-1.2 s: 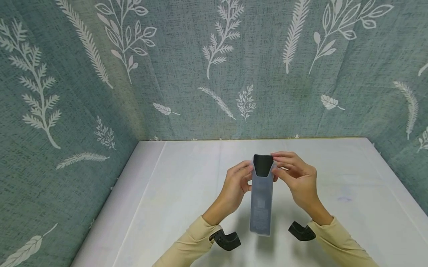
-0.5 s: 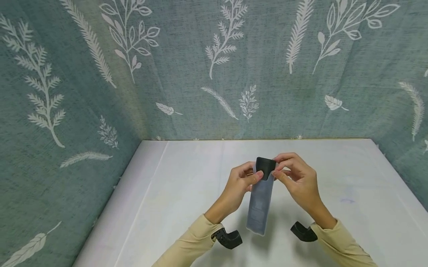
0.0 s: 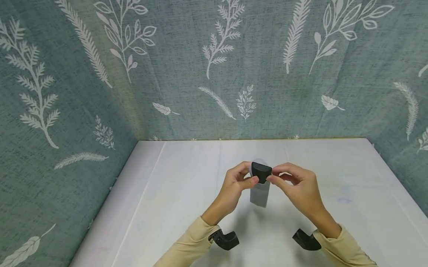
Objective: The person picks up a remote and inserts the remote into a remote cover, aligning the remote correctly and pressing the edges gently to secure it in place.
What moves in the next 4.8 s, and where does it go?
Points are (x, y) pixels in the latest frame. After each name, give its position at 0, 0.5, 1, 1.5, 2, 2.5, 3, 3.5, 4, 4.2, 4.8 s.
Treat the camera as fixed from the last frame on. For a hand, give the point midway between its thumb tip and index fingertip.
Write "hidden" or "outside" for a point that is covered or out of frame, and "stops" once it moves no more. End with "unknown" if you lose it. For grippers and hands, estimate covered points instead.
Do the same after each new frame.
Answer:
black remote control: (261, 182) (263, 190) (260, 187) (255, 185) (262, 189) (261, 187) (269, 195) (271, 193) (270, 193) (271, 195) (268, 193)
translucent silicone remote cover: (260, 186) (263, 193) (259, 191) (254, 188) (262, 191) (261, 190) (269, 196) (272, 195) (271, 194) (272, 196) (268, 194)
right hand: (264, 176) (265, 175) (267, 167) (267, 169) (259, 169) (264, 172) (266, 173) (265, 174) (260, 177) stops

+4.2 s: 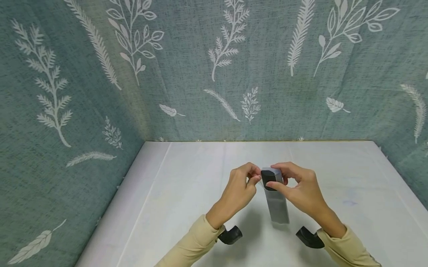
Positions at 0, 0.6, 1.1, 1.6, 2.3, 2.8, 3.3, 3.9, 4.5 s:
black remote control: (275, 195) (272, 193) (268, 196) (270, 197) (268, 187) (264, 180) (259, 177) stops
translucent silicone remote cover: (276, 197) (272, 194) (268, 197) (270, 197) (268, 188) (264, 180) (259, 177) stops
right hand: (263, 177) (262, 180) (262, 176) (265, 175) (264, 170) (257, 181) (257, 198) (263, 175) (261, 173)

